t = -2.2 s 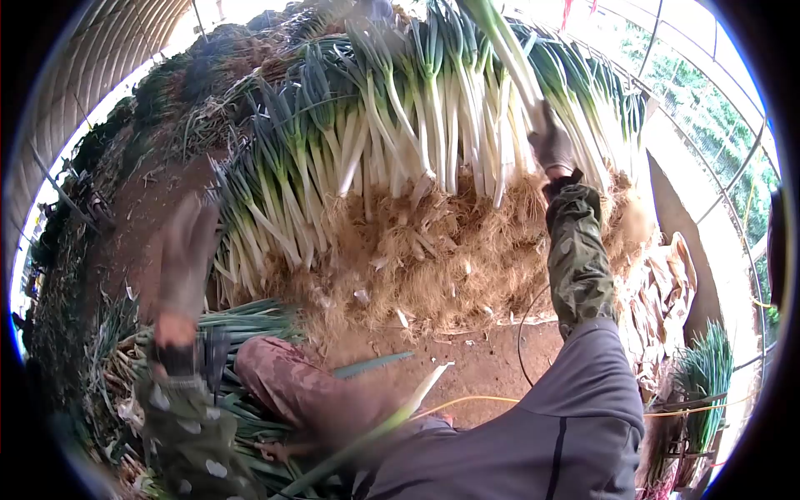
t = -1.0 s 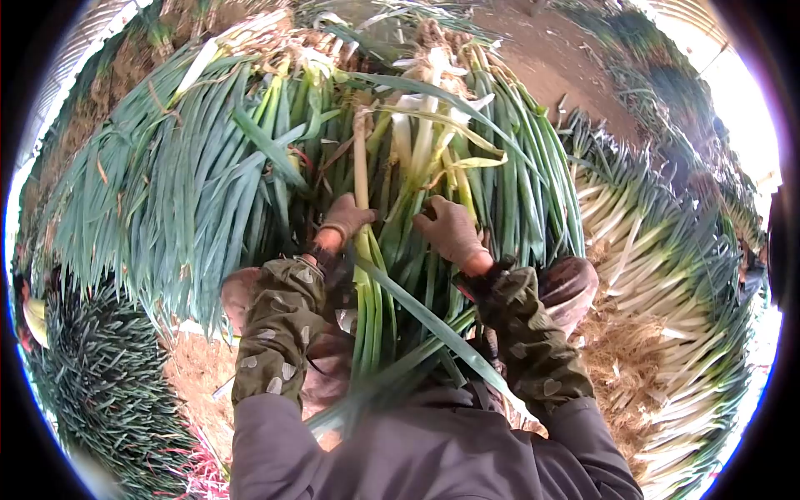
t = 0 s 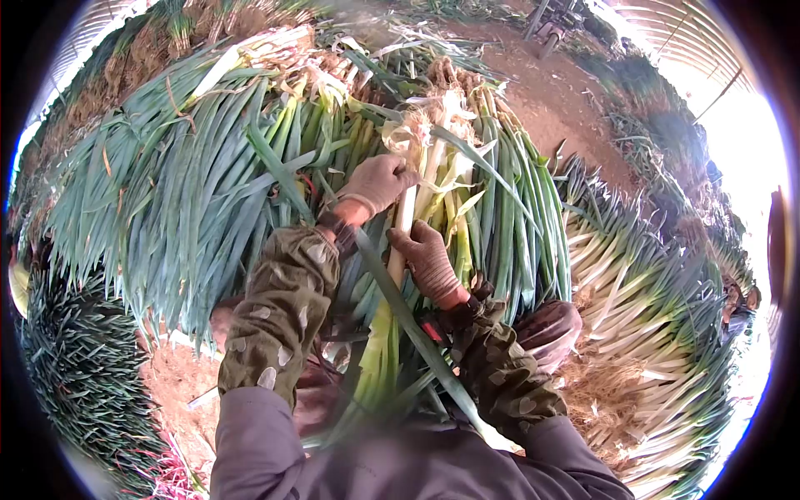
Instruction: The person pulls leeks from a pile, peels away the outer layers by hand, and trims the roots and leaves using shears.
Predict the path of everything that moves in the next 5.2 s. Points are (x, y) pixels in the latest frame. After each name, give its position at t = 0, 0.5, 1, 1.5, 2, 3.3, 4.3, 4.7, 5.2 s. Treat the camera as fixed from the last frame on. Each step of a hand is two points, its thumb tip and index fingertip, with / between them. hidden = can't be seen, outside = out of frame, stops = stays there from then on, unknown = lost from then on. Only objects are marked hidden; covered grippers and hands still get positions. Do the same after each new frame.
long leek: (398, 256) (416, 267) (422, 274) (434, 277) (419, 294) (469, 273) (677, 380) hidden hidden
left hand: (420, 176)/(405, 170) (342, 104)/(332, 107) (430, 157)/(428, 169) (352, 121)/(339, 92) (444, 233)/(421, 227) (461, 315)/(457, 312) (385, 330)/(373, 299) (420, 288)/(406, 251) (387, 245)/(386, 233)
right hand: (392, 231)/(392, 235) (410, 252)/(408, 253) (415, 257)/(405, 260) (424, 272)/(418, 281) (407, 286)/(409, 274) (468, 260)/(480, 251) (650, 396)/(655, 399) (651, 368)/(662, 371) (456, 253)/(475, 250)

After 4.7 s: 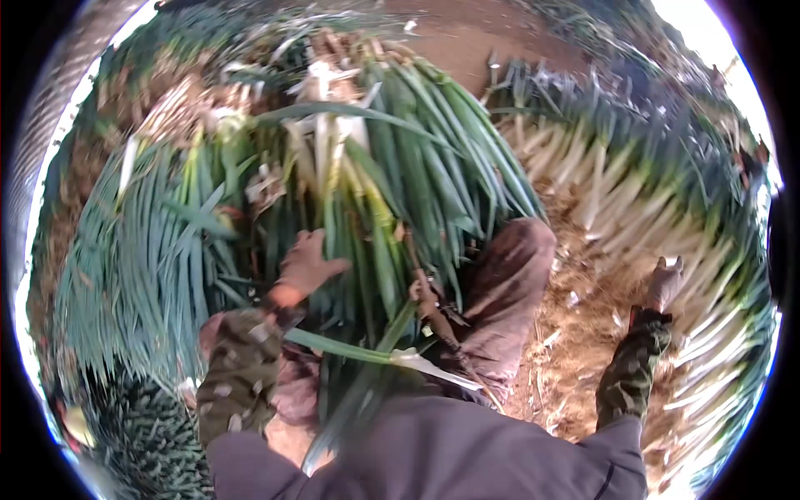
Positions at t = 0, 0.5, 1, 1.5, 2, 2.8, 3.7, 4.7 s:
bunch of leeks: hidden (341, 234) (346, 226) (292, 196) (283, 199) (240, 228) (216, 233) (208, 221)
left hand: (343, 264)/(320, 234) (299, 237)/(297, 226) (306, 223)/(300, 217) (274, 216)/(273, 203) (249, 223)/(252, 205) (243, 226)/(251, 219) (225, 237)/(226, 223) (222, 228)/(228, 210)
right hand: (667, 256)/(683, 255) (361, 216)/(384, 204) (349, 214)/(375, 195) (318, 177)/(319, 164) (311, 164)/(319, 159) (289, 197)/(293, 184) (337, 187)/(352, 181) (330, 108)/(323, 67)

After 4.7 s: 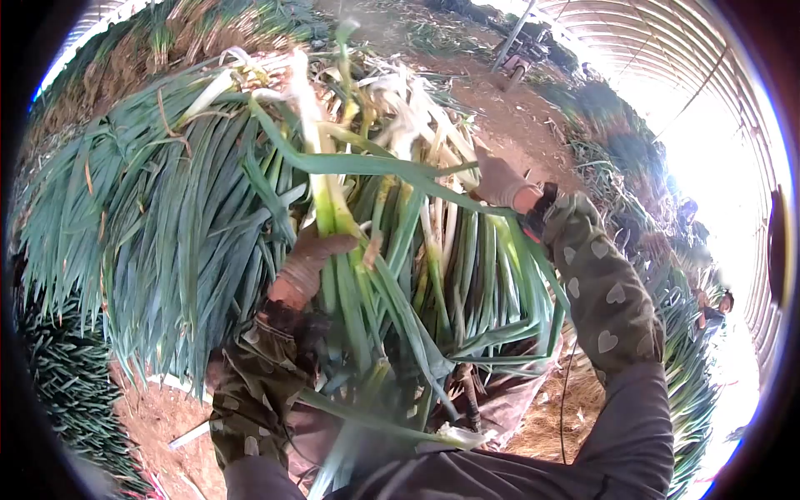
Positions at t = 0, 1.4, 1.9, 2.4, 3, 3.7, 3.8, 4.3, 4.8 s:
bunch of leeks: (335, 225) (457, 218) (480, 203) (487, 70) (528, 271) (510, 327) (521, 332) (541, 334) (540, 363)
left hand: (353, 243)/(357, 226) (473, 257)/(451, 227) (488, 271)/(467, 235) (584, 220)/(556, 155) (481, 200)/(446, 143) (446, 201)/(435, 178) (398, 146)/(404, 146) (509, 296)/(497, 249) (337, 188)/(323, 168)
right hand: (474, 190)/(479, 152) (457, 178)/(456, 179) (463, 168)/(453, 157) (447, 97)/(429, 51) (525, 294)/(516, 268) (503, 344)/(505, 326) (511, 346)/(512, 320) (525, 348)/(523, 311) (524, 380)/(527, 341)

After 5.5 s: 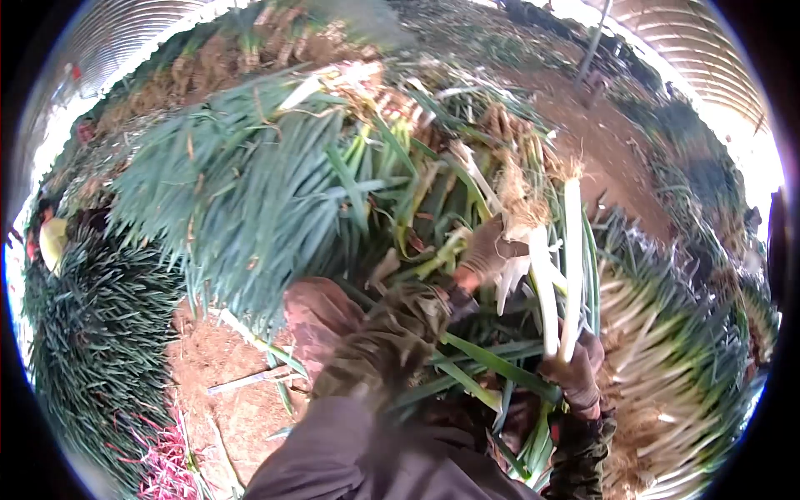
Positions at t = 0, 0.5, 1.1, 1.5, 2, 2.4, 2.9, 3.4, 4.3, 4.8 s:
bunch of leeks: (559, 344) (571, 367) (618, 316) (622, 322) (658, 322) (630, 317) (576, 340) (481, 216) (434, 170) (468, 170)
leek outer peelings: (510, 278) (363, 82) (535, 328) (533, 342) (443, 281) (529, 37) hidden hidden hidden hidden
left hand: (531, 251)/(529, 215) (313, 66)/(313, 65) (563, 347)/(564, 338) (558, 378)/(564, 363) (430, 311)/(433, 300) (582, 147)/(596, 113) (523, 304)/(553, 289) (367, 131)/(384, 123) (288, 152)/(296, 136) (447, 277)/(440, 280)
right hand: (543, 366)/(558, 318) (561, 376)/(574, 351) (611, 311)/(608, 303) (619, 309)/(625, 290) (655, 310)/(659, 300) (621, 318)/(629, 301) (571, 357)/(566, 309) (633, 305)/(637, 268) (438, 187)/(416, 194) (462, 175)/(459, 178)

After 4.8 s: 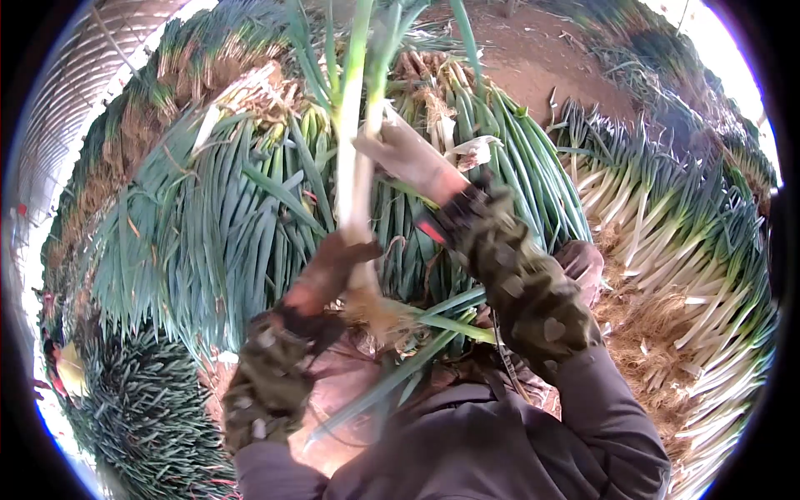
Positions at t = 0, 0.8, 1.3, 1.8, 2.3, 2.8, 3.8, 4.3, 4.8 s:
bunch of leeks: (359, 131) (397, 184) (408, 202) (440, 226) (671, 134) (740, 315) hidden hidden hidden
slender leek: (471, 187) (471, 187) (471, 187) (471, 187) (471, 187) (471, 187) (462, 185) (458, 186) (501, 227)
left hand: (381, 247)/(378, 251) (411, 250)/(430, 252) (439, 282)/(445, 282) (428, 285)/(425, 278) (669, 104)/(674, 100) (442, 192)/(433, 170) (418, 204)/(404, 194) (372, 128)/(339, 120) (353, 138)/(347, 138)
right hand: (353, 140)/(361, 141) (410, 243)/(418, 246) (440, 271)/(436, 271) (436, 312)/(441, 261) (676, 250)/(682, 223) (707, 347)/(726, 338) (463, 184)/(467, 169) (454, 197)/(453, 179) (494, 249)/(498, 228)

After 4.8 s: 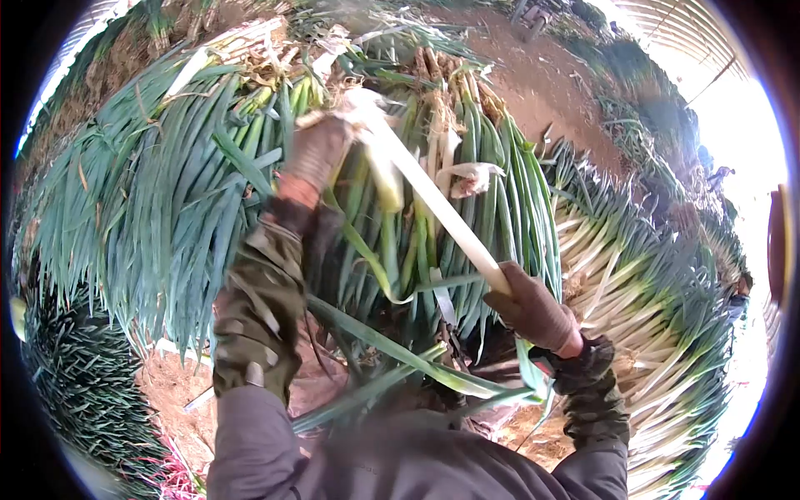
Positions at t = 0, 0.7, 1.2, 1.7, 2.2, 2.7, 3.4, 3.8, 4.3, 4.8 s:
slender leek: (488, 269) (558, 330) (528, 286) (524, 274) (456, 229) (453, 240) (471, 261) (482, 254) (454, 239) (464, 240)
leek with bushy roots: hidden (434, 222) (433, 210) (425, 211) (428, 243) (442, 241) (458, 258) (473, 262) (457, 241) (463, 244)
leek with bushy roots: hidden (446, 209) (446, 209) (446, 209) (446, 209) (446, 209) (446, 209) (446, 209) (435, 251) (443, 272)
left hand: (353, 130)/(345, 127) (288, 116)/(270, 94) (436, 181)/(433, 172) (438, 170)/(414, 159) (430, 229)/(418, 227) (433, 194)/(405, 165) (286, 66)/(287, 66) (418, 201)/(403, 152) (439, 203)/(438, 189) (310, 83)/(308, 27)
right hand: (487, 302)/(495, 279) (562, 368)/(560, 358) (529, 302)/(533, 303) (520, 289)/(520, 289) (440, 233)/(435, 228) (436, 246)/(434, 236) (454, 269)/(452, 267) (465, 256)/(464, 254) (442, 247)/(439, 236) (443, 250)/(444, 240)

